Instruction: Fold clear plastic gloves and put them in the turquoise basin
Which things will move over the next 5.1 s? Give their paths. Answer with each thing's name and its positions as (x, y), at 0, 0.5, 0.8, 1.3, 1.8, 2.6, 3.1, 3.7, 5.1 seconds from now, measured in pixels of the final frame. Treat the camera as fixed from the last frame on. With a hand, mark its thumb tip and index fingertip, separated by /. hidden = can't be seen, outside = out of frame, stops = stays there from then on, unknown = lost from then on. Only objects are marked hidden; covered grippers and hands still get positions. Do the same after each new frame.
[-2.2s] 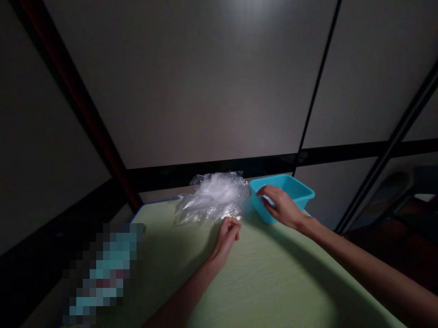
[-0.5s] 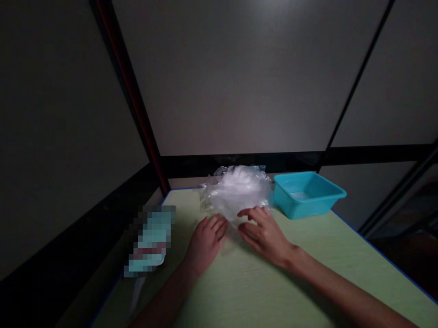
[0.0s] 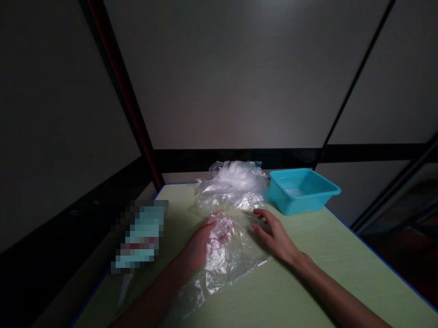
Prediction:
clear plastic glove: (226, 255) (236, 249) (244, 253) (236, 242) (238, 253) (240, 255) (241, 265) (243, 272) (244, 272)
left hand: (220, 222)/(223, 212) (225, 227)/(224, 224) (223, 232)/(221, 232) (211, 223)/(207, 217) (226, 235)/(224, 220) (212, 230)/(211, 220) (250, 291)/(251, 261) (232, 247)/(237, 232) (225, 241)/(218, 219)
right hand: (255, 226)/(253, 214) (257, 220)/(257, 209) (260, 219)/(262, 209) (261, 226)/(255, 225) (254, 231)/(245, 231) (277, 306)/(241, 238) (254, 282)/(241, 227) (243, 241)/(231, 227) (267, 243)/(263, 218)

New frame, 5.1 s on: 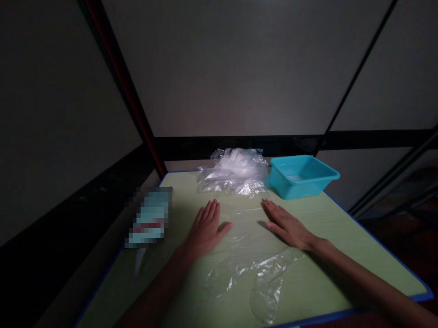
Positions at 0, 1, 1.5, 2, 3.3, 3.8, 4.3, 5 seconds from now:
clear plastic glove: (245, 250) (241, 250) (241, 249) (238, 241) (238, 238) stops
left hand: (227, 223)/(219, 204) (226, 221)/(228, 206) (227, 220)/(226, 205) (225, 215)/(225, 201) (222, 213)/(221, 198) (224, 211)/(222, 195) (220, 207)/(217, 192) (246, 260)/(237, 225)
right hand: (266, 224)/(263, 203) (221, 229)/(225, 206) (246, 230)/(244, 208) unknown

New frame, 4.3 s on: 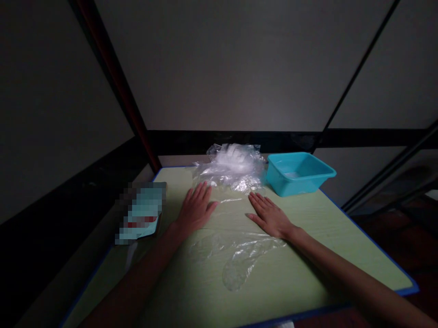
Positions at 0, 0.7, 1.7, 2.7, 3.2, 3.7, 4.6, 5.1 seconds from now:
left hand: (215, 203)/(213, 188) (241, 255)/(232, 221) (227, 276)/(216, 229) (244, 266)/(224, 232) unknown

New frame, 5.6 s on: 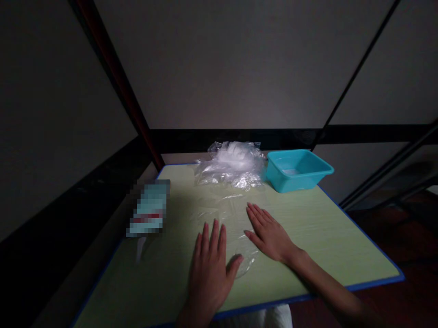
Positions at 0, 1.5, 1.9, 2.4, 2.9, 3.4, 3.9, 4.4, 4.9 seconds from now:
left hand: (238, 256)/(225, 228) (240, 259)/(225, 230) (240, 259)/(225, 227) (240, 260)/(224, 228) (241, 262)/(225, 228) (239, 265)/(224, 229) (230, 272)/(216, 235) (216, 257)/(197, 226) (235, 225)/(226, 204)
right hand: (247, 233)/(246, 209) (230, 239)/(222, 216) (260, 225)/(256, 206) (282, 223)/(278, 205) (252, 219)/(249, 201) (258, 247)/(249, 204) (259, 251)/(249, 204) (258, 222)/(251, 195) (236, 222)/(233, 204)

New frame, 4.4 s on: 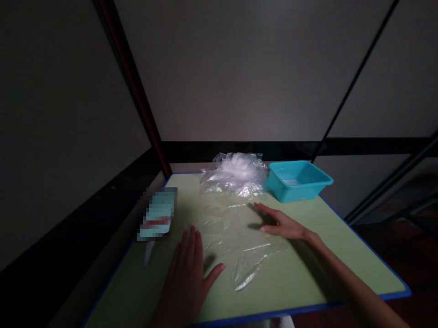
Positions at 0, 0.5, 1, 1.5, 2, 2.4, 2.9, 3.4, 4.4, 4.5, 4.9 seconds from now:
left hand: (220, 264)/(202, 232) (239, 233)/(230, 213) (221, 231)/(216, 214) (215, 237)/(210, 218) (227, 219)/(224, 204) (230, 217)/(227, 203) unknown
right hand: (260, 229)/(254, 204) (239, 230)/(236, 212) unknown

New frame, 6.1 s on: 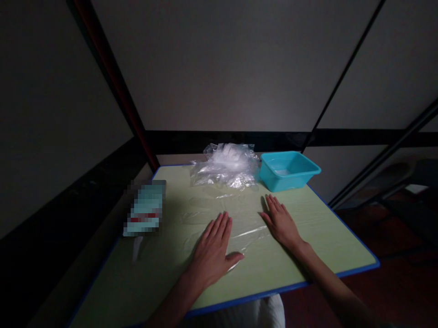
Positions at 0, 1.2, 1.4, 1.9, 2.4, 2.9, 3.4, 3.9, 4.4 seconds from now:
left hand: (241, 257)/(233, 220) (227, 275)/(220, 229) (225, 283)/(227, 240) (225, 290)/(233, 250) unknown
right hand: (262, 213)/(265, 197) (264, 221)/(267, 201) (270, 218)/(270, 201) (235, 277)/(232, 235) (266, 255)/(265, 226) (250, 260)/(248, 233) (274, 247)/(275, 225) (278, 245)/(276, 228) (279, 244)/(277, 229)

